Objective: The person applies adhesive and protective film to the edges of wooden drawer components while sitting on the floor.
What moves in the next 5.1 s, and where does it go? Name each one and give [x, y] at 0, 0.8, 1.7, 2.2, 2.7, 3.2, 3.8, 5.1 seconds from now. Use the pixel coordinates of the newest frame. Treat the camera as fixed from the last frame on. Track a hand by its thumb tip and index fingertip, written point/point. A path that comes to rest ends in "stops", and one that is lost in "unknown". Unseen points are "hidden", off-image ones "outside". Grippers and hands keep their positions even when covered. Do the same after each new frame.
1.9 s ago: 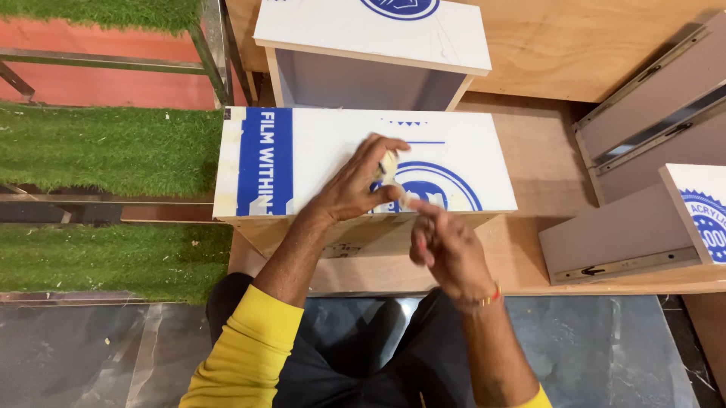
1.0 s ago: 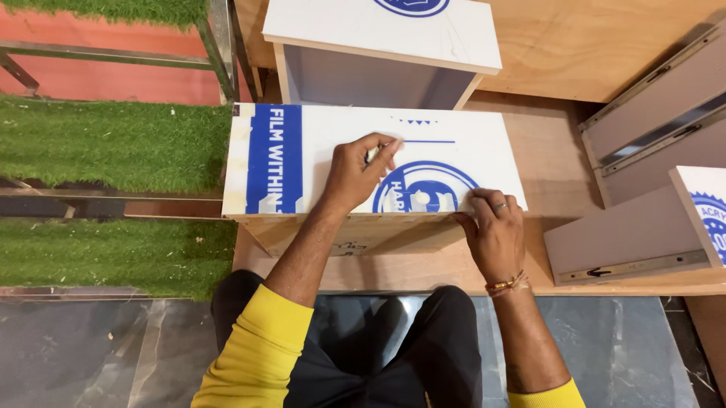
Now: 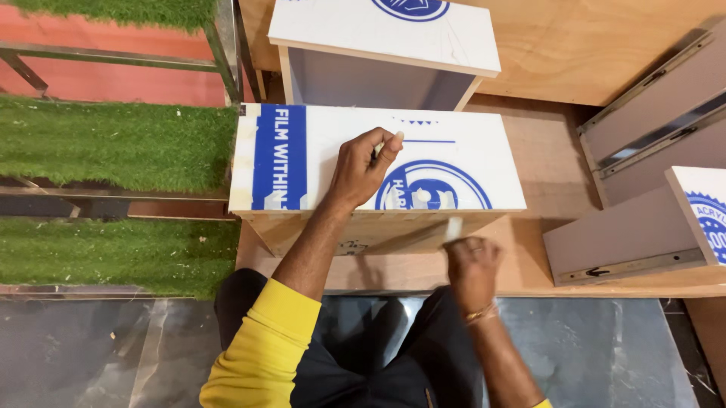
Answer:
crumpled wad of masking tape: [378, 150] [392, 170] [380, 161] [377, 153] [396, 172] [375, 151] stops
small strip of masking tape: [453, 230] [413, 177] hidden hidden hidden hidden hidden hidden
small strip of masking tape: [447, 199] hidden [448, 204] [445, 220] [414, 198] hidden hidden hidden
small strip of masking tape: [421, 198] [421, 198] [421, 198] [421, 198] hidden hidden [423, 206] [406, 242]
left hand: [402, 141]/[397, 154] [416, 169]/[422, 162] [413, 163]/[402, 161] [401, 147]/[406, 139] [420, 180]/[420, 165] [390, 142]/[406, 129] [391, 139]/[401, 129] [401, 142]/[404, 134]
right hand: [443, 253]/[445, 252] [436, 188]/[445, 171] [441, 212]/[455, 195] [443, 230]/[445, 230] [426, 212]/[417, 199] [411, 213]/[420, 193] [415, 214]/[424, 193] [405, 266]/[402, 261]

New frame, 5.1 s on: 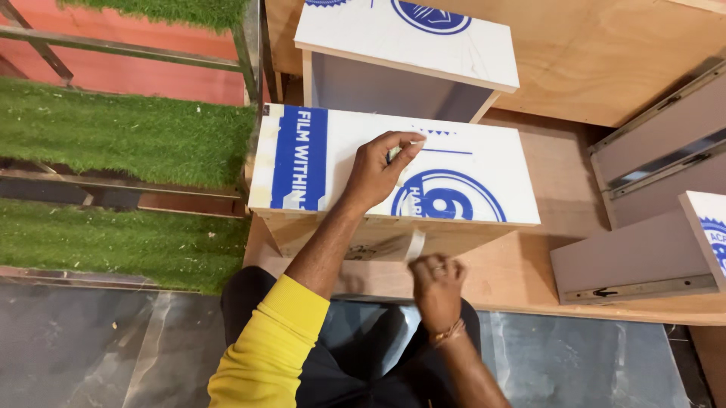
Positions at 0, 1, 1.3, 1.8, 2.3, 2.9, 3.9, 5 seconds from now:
crumpled wad of masking tape: [392, 153] [338, 145] [338, 146] [338, 147] [336, 145] [353, 160] [347, 150] [357, 150]
small strip of masking tape: hidden [408, 201] [408, 201] [408, 206] [410, 221] [383, 170] hidden hidden
left hand: [419, 144]/[422, 136] [364, 135]/[358, 142] [365, 135]/[360, 143] [364, 136]/[360, 147] [364, 135]/[358, 144] [380, 160]/[384, 150] [359, 135]/[369, 121] [369, 152]/[377, 147]
right hand: [414, 268]/[411, 263] [402, 212]/[411, 189] [401, 212]/[409, 193] [404, 214]/[410, 197] [408, 230]/[410, 232] [391, 183]/[390, 165] [376, 212]/[388, 190] [374, 236]/[367, 212]

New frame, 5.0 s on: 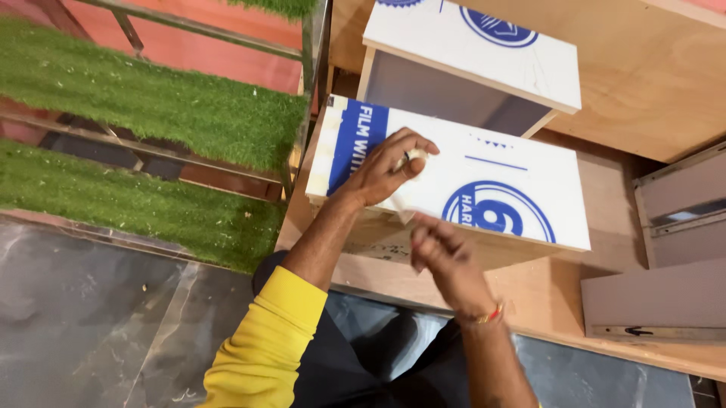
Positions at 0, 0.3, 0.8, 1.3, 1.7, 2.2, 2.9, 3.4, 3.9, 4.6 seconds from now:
white drawer with blue FILM WITHIN print: [447, 182] [447, 182] [447, 182] [447, 182] [447, 182] [447, 182] [440, 188] [510, 219] [561, 229] [563, 226]
crumpled wad of masking tape: [413, 158] [393, 145] [391, 143] [393, 142] [391, 140] [404, 159] [297, 172] [353, 177] [417, 183] [464, 187]
left hand: [426, 161]/[431, 158] [412, 139]/[420, 132] [396, 124]/[404, 111] [397, 125]/[406, 114] [399, 128]/[407, 118] [423, 151]/[431, 153] [329, 167]/[318, 161] [405, 208]/[392, 198] [446, 183]/[431, 161] [489, 182]/[489, 178]
right hand: [418, 244]/[412, 219] [415, 201]/[441, 167] [399, 215]/[413, 191] [399, 211]/[407, 200] [403, 216]/[403, 213] [415, 244]/[407, 224] [573, 223]/[583, 230] [644, 261]/[648, 270] [480, 265]/[500, 236] [489, 259]/[500, 239]

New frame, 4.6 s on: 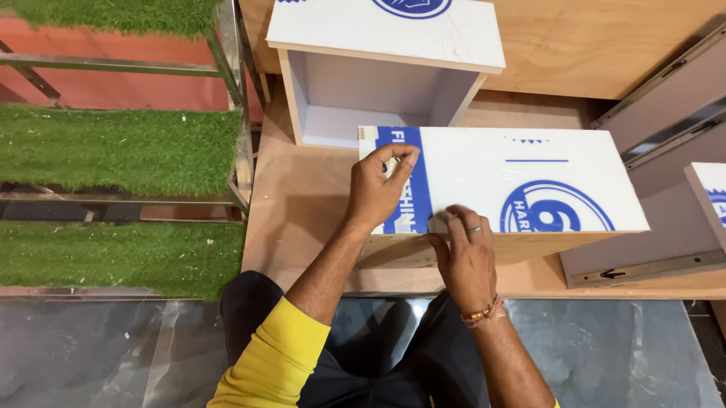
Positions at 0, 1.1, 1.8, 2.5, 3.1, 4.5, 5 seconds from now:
crumpled wad of masking tape: [391, 167] [407, 165] [391, 156] [387, 159] [388, 161] [324, 211] [345, 155]
left hand: [414, 157]/[415, 153] [428, 165]/[428, 161] [421, 142]/[409, 163] [410, 138]/[402, 175] [409, 139]/[404, 175] [332, 180]/[336, 196] [370, 148]/[359, 147]
right hand: [431, 234]/[435, 211] [399, 291]/[399, 284] [399, 229]/[405, 211] [400, 232]/[403, 219] [402, 252]/[401, 250] [373, 240]/[364, 206] [374, 237]/[374, 216]

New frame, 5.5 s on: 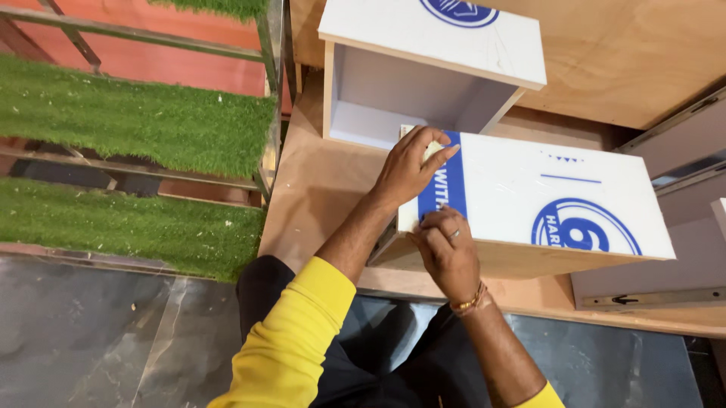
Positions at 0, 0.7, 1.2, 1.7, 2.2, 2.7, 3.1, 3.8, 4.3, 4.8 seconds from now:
white drawer with blue FILM WITHIN print: [528, 201] [528, 201] [520, 201] [531, 231] [475, 226] [436, 199] [436, 181] stops
crumpled wad of masking tape: [431, 152] [425, 233] [379, 143] [392, 163] [338, 246] [347, 313] [360, 295] [294, 277] [317, 278] [310, 277]
left hand: [452, 149]/[442, 141] [445, 240]/[444, 222] [413, 123]/[395, 111] [419, 168]/[398, 169] [367, 245]/[356, 246] [380, 304]/[362, 300] [390, 283]/[372, 280] [299, 257]/[302, 237] [323, 260]/[329, 243] [319, 257]/[325, 244]
right hand: [411, 234]/[420, 232] [445, 258]/[440, 256] [484, 263]/[506, 252] [459, 267]/[499, 281] [460, 284]/[507, 257] [466, 255]/[475, 215] [469, 233]/[474, 198] [392, 292]/[401, 257] [394, 310]/[393, 277] [391, 308]/[384, 276]

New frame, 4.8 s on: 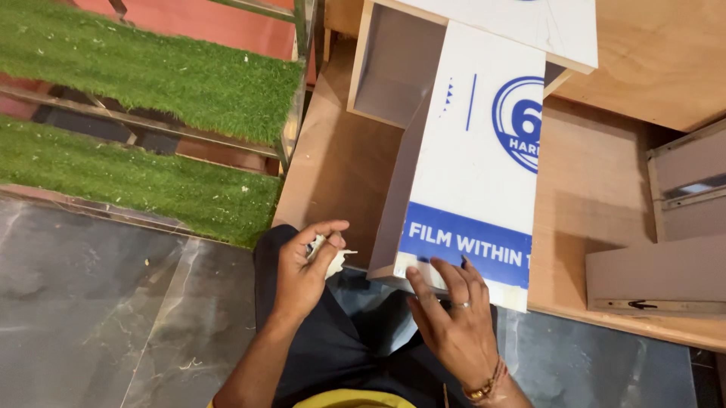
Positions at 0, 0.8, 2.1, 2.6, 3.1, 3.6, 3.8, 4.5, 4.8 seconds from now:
crumpled wad of masking tape: [330, 257] [335, 255] [371, 334] [373, 331] [375, 328] [355, 311] [350, 289] [346, 285] [372, 328]
small strip of masking tape: hidden hidden hidden hidden hidden [420, 293] [414, 290] [377, 341] [381, 324]
left hand: [340, 238]/[348, 226] [348, 237]/[354, 223] [374, 313]/[383, 312] [375, 301]/[379, 322] [382, 301]/[379, 319] [353, 277]/[361, 302] [346, 271]/[356, 276] [335, 283]/[355, 276] [383, 308]/[381, 302]
right hand: [412, 298]/[410, 264] [402, 300]/[403, 252] [419, 292]/[430, 265] [423, 291]/[432, 264] [424, 287]/[435, 277] [427, 307]/[422, 295] [414, 311]/[416, 288] [394, 345]/[393, 345] [388, 329]/[378, 315]

